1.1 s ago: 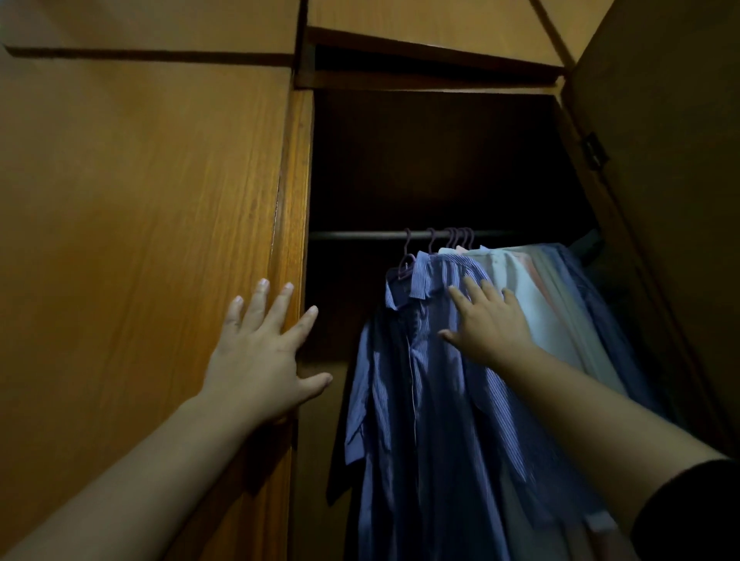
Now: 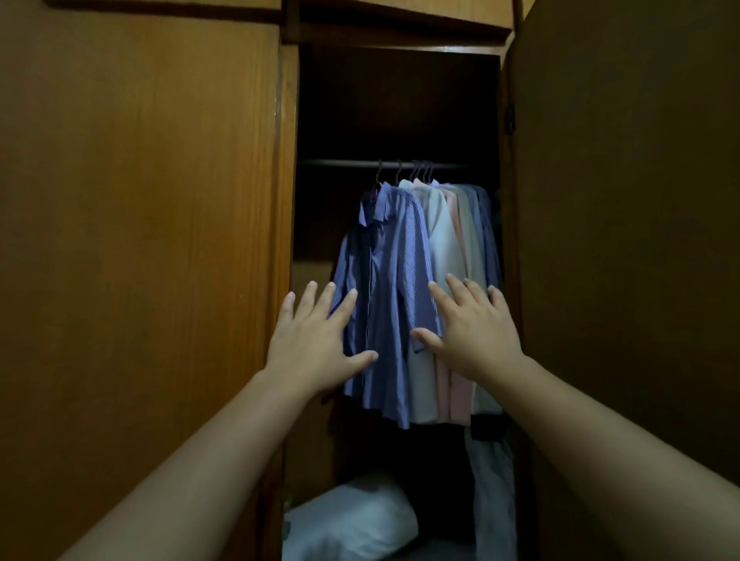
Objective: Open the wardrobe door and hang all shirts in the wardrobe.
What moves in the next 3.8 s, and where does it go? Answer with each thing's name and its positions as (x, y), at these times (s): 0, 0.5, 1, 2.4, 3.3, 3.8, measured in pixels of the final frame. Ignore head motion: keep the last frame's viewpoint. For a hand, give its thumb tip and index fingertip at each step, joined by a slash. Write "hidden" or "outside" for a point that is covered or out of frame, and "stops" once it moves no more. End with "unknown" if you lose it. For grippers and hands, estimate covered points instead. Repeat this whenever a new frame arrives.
wooden wardrobe door with sticker: (630, 278) (630, 278) (630, 278) (536, 342) (413, 334) (410, 334)
left hand: (381, 345)/(355, 277) (476, 398)/(440, 306) (676, 505)/(608, 368) (615, 471)/(571, 296) (314, 391)/(297, 307) (311, 395)/(292, 319)
right hand: (411, 322)/(430, 272) (498, 376)/(523, 308) (716, 440)/outside (600, 402)/(586, 316) (324, 379)/(347, 322) (315, 383)/(344, 326)

